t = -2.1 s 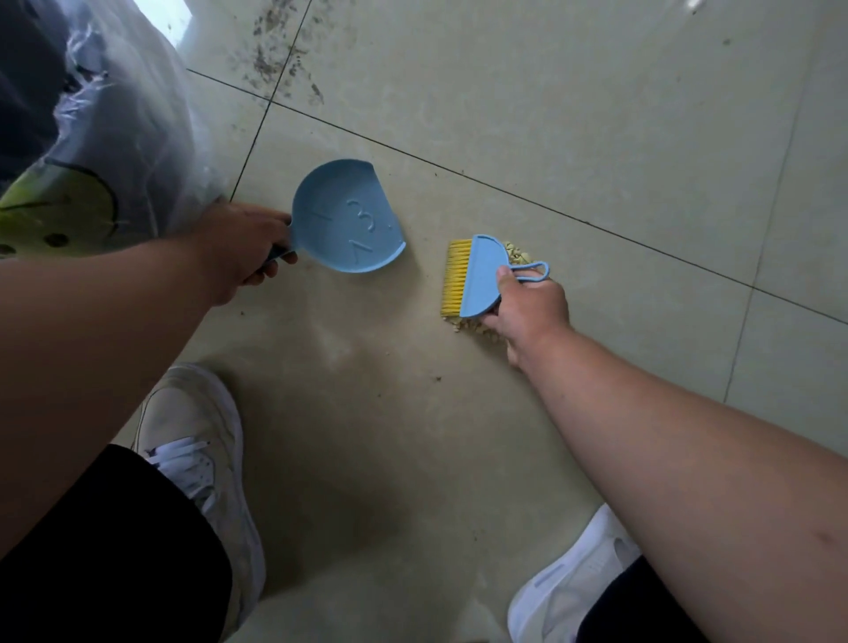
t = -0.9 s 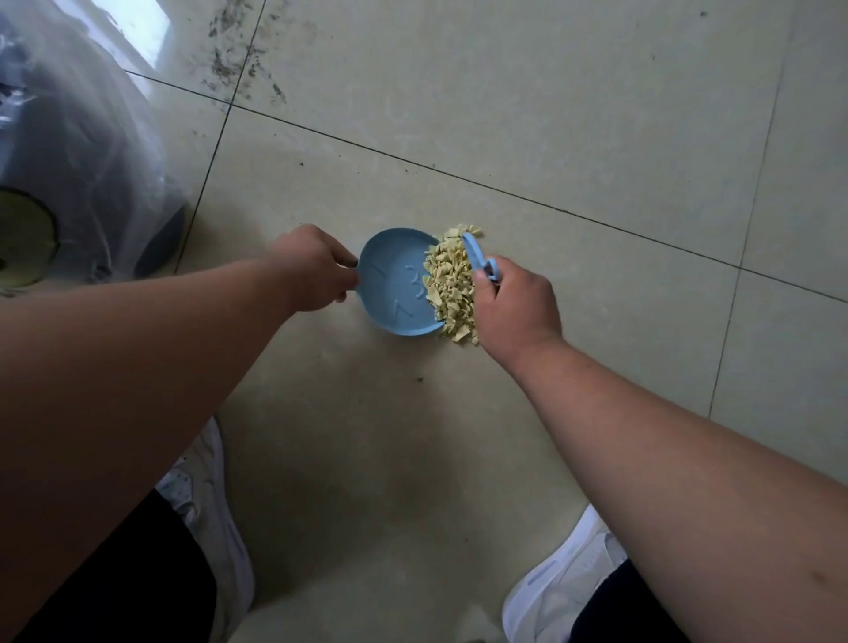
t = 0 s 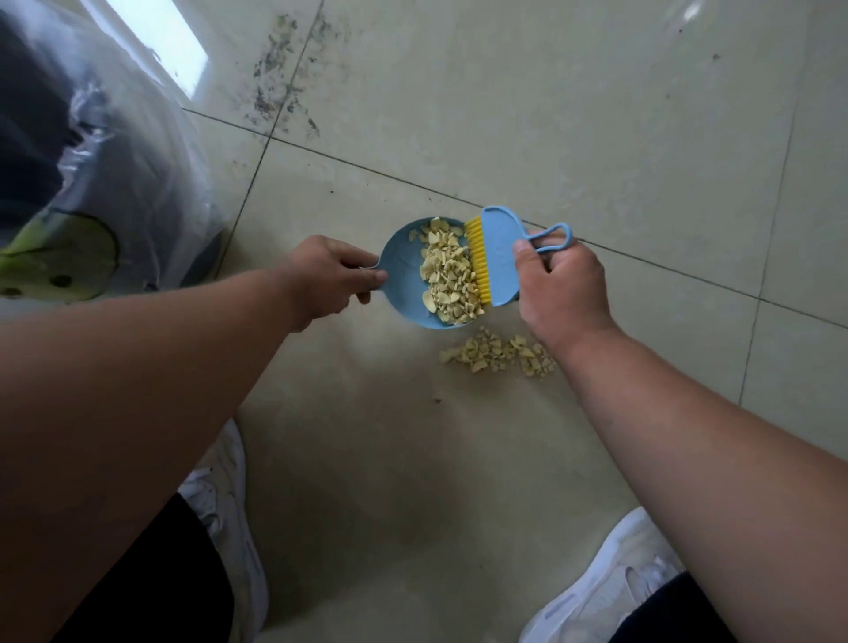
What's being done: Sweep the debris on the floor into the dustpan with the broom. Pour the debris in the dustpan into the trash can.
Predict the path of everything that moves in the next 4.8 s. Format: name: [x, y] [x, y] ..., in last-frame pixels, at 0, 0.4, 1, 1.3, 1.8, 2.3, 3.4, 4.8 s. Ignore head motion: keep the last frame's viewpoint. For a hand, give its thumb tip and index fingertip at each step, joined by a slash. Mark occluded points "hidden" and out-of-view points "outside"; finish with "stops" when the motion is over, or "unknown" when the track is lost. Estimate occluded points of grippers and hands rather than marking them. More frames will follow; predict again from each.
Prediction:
small blue dustpan: [423, 272] [431, 192] outside outside outside outside outside [382, 56]
blue hand broom with yellow bristles: [498, 256] [537, 164] hidden outside outside outside outside [573, 84]
pile of pale yellow debris flakes: [449, 272] [465, 198] outside outside [59, 133] [96, 174] [499, 353] [499, 353]
left hand: [381, 277]/[384, 270] [376, 188]/[377, 195] outside outside outside outside outside [295, 76]/[270, 97]
right hand: [522, 241]/[513, 256] [582, 124]/[598, 188] unknown

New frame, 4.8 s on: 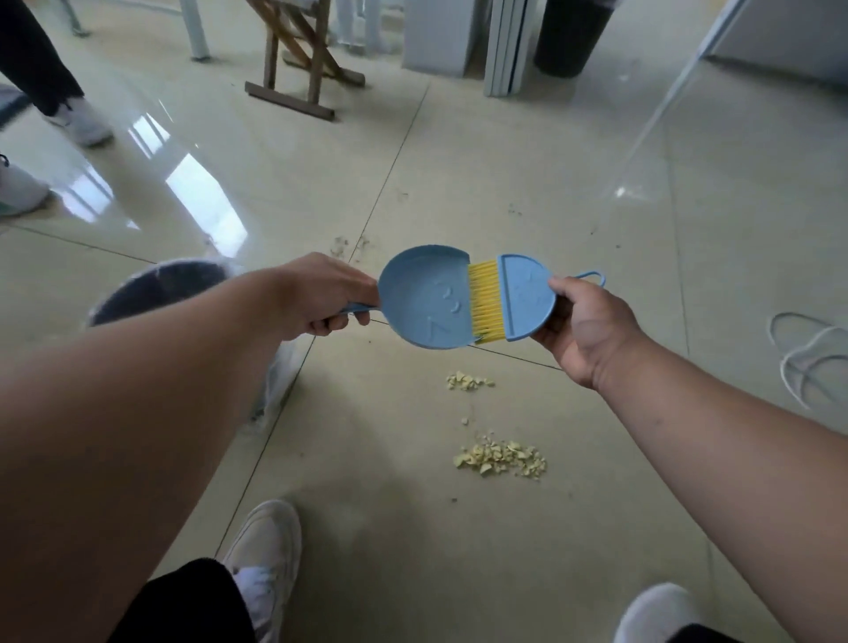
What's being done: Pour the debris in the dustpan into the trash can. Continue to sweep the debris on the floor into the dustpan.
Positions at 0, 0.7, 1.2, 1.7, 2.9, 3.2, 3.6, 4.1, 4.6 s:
small blue dustpan: [425, 297] [402, 382] [390, 393] [389, 410] [404, 437] [417, 440] [419, 437] [396, 433] [390, 453]
blue hand broom with yellow bristles: [514, 297] [511, 353] [463, 370] [474, 450] [506, 442] [491, 434] [428, 435] [516, 405] [496, 458]
pile of pale yellow debris flakes: [501, 457] [501, 457] [501, 457] [482, 464] [481, 452] [470, 449] [421, 437] [405, 443] [399, 463]
left hand: [385, 305]/[377, 316] [369, 381]/[372, 388] [351, 388]/[364, 394] [343, 404]/[351, 416] [370, 441]/[368, 439] [378, 440]/[381, 438] [391, 436]/[388, 437] [361, 431]/[355, 427] [354, 443]/[350, 448]
right hand: [547, 285]/[538, 286] [528, 341]/[527, 358] [473, 375]/[467, 367] [508, 461]/[484, 449] [508, 456]/[508, 457] [493, 447]/[495, 446] [434, 453]/[435, 435] [524, 419]/[523, 422] [491, 479]/[499, 468]

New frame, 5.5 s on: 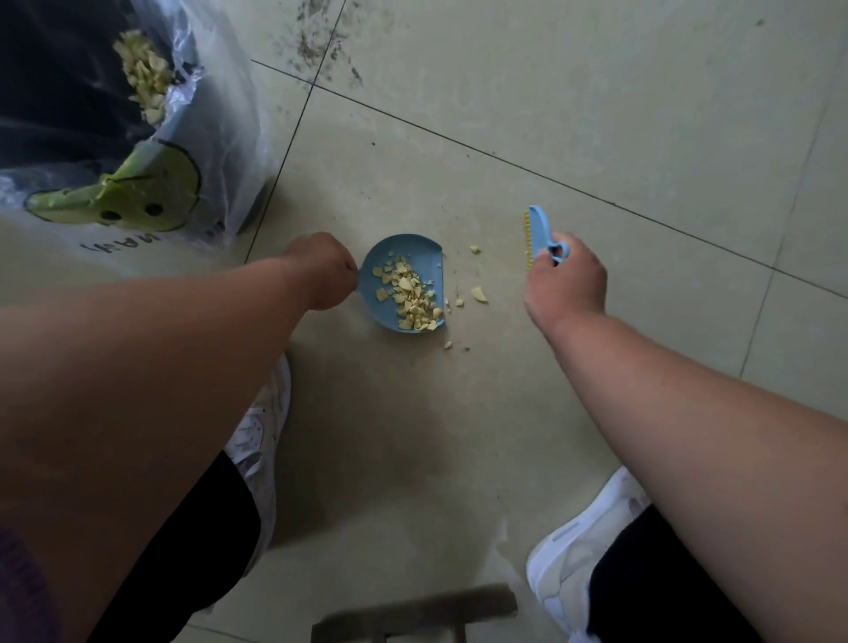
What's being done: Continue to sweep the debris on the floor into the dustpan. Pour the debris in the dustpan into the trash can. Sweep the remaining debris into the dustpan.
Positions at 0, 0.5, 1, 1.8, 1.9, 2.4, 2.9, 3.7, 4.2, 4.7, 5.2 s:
small blue dustpan: [400, 282] [401, 272] [401, 274] [409, 24] outside outside [23, 114] outside outside outside [399, 270]
blue hand broom with yellow bristles: [538, 235] [482, 252] [430, 265] [567, 9] outside outside [83, 75] outside outside [516, 79] [494, 275]
pile of pale yellow debris flakes: [411, 294] [409, 286] [404, 284] [425, 69] outside outside [131, 129] [154, 120] stops
left hand: [353, 274]/[351, 279] [356, 260]/[353, 266] [361, 274]/[357, 273] outside/[281, 36] outside outside outside outside outside outside/[207, 13] [326, 260]/[327, 268]
right hand: [550, 251]/[541, 246] [488, 268]/[488, 279] [441, 276]/[438, 292] outside outside outside [76, 33]/[128, 82] outside outside [567, 88]/[564, 88] [526, 269]/[526, 272]

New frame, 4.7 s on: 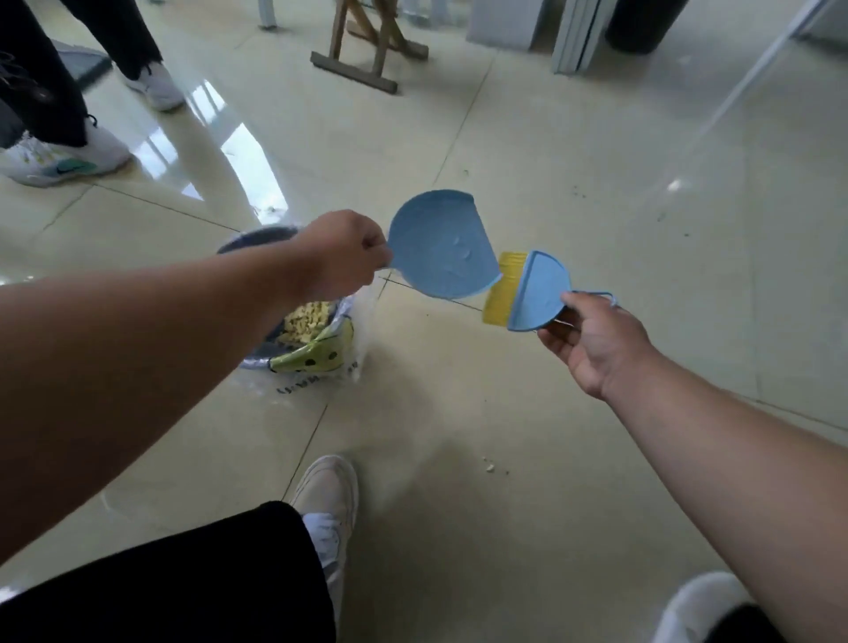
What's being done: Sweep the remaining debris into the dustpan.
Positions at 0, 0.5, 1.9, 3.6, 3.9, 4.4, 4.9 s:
small blue dustpan: [440, 244] [456, 402] [413, 428] hidden [459, 423] [467, 432] [467, 427]
blue hand broom with yellow bristles: [530, 290] [526, 406] [491, 390] [565, 397] [588, 434] [512, 431] [513, 425]
left hand: [384, 252]/[377, 271] [405, 395]/[406, 401] [367, 420]/[363, 424] unknown
right hand: [559, 295]/[558, 294] [550, 401]/[550, 403] [507, 395]/[505, 396] [578, 414]/[572, 413] [588, 455]/[593, 458] [509, 448]/[514, 448] [524, 422]/[523, 434]

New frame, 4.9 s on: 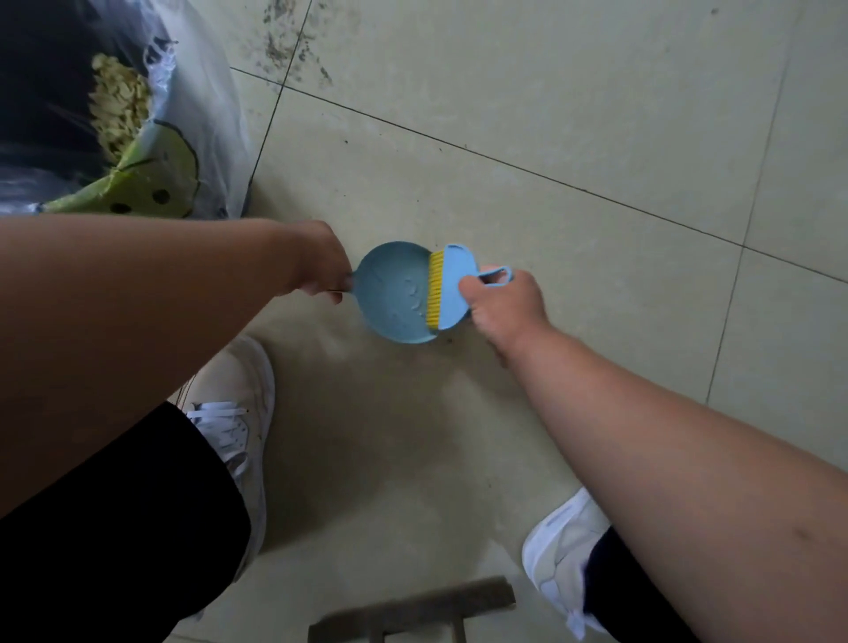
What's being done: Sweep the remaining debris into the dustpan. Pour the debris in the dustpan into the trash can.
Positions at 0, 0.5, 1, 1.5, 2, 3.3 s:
small blue dustpan: [398, 292] [384, 273] [374, 284] [365, 294] [357, 293] [437, 205]
blue hand broom with yellow bristles: [452, 286] [545, 269] [450, 286] [495, 259] [451, 276] [526, 186]
left hand: [346, 288]/[341, 289] [334, 259]/[323, 275] unknown
right hand: [465, 282]/[465, 297] [556, 268]/[554, 279] [453, 302]/[467, 316] [509, 258]/[509, 271] [460, 284]/[472, 298] [563, 169]/[560, 170]

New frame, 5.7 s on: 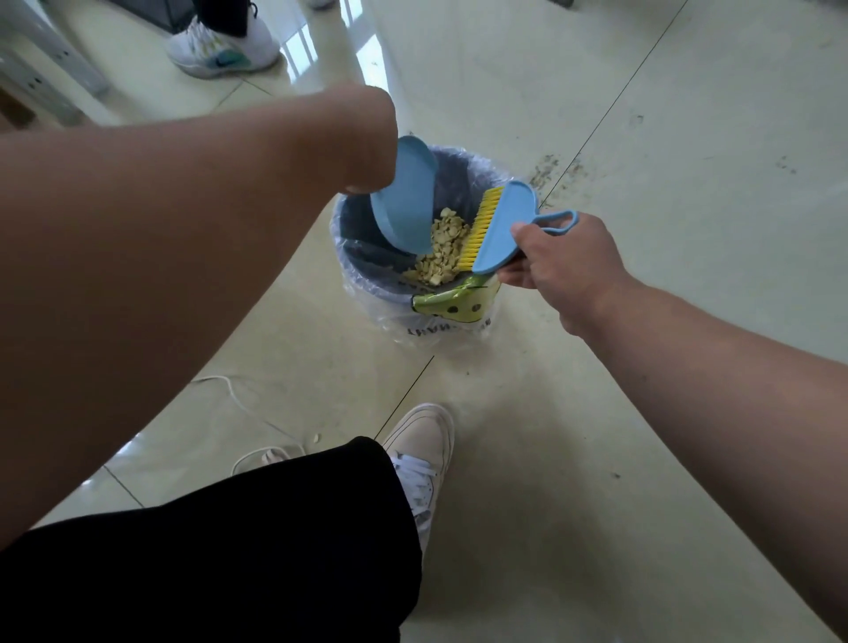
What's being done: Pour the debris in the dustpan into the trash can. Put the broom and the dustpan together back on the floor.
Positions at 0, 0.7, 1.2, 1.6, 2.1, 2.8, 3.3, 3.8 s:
small blue dustpan: [404, 196] [571, 113] outside hidden hidden outside outside [667, 412]
blue hand broom with yellow bristles: [500, 228] outside outside hidden hidden outside outside [664, 416]
left hand: [345, 163]/[350, 161] [506, 81]/[500, 85] outside outside outside outside outside [631, 418]/[622, 413]
right hand: [521, 226]/[517, 232] outside outside unknown

